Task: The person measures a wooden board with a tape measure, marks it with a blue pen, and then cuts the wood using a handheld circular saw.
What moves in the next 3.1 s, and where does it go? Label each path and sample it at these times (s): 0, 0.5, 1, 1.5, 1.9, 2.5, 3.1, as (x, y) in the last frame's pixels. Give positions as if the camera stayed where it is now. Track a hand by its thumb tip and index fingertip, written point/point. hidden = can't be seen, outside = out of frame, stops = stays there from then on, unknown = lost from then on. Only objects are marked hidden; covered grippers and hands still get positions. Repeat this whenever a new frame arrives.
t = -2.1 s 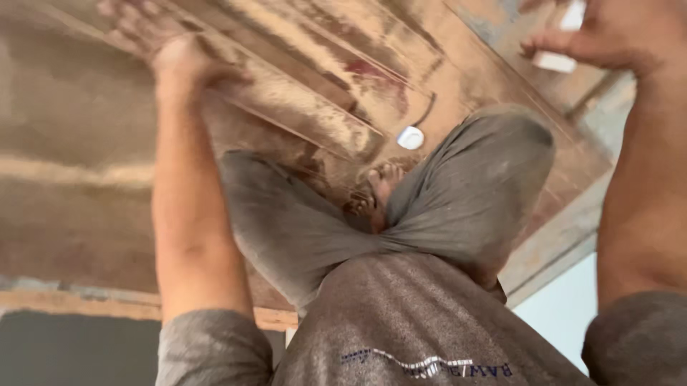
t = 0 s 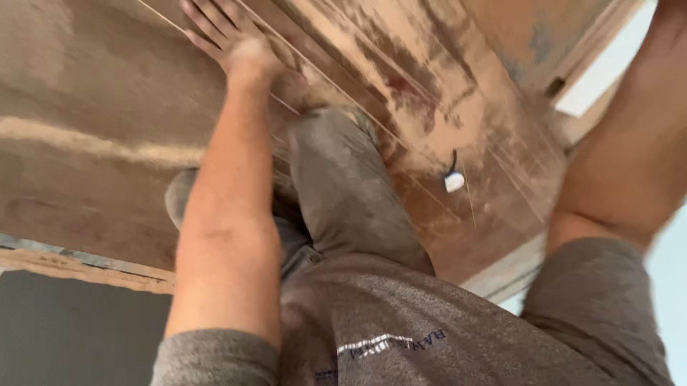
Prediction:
red handheld circular saw: hidden (450, 113) (438, 113) (433, 104) (426, 94) (412, 70) (395, 43)
left hand: (288, 50)/outside (298, 66)/outside (294, 75)/(245, 26) (302, 75)/(224, 2) (300, 71)/outside (292, 62)/outside (286, 43)/outside

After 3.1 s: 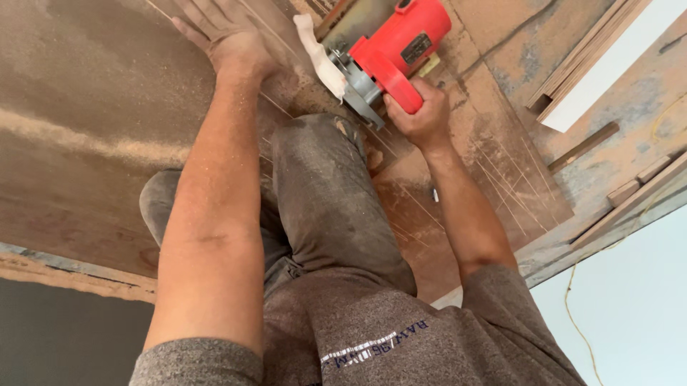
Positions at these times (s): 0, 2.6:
left hand: (269, 48)/outside (289, 68)/outside

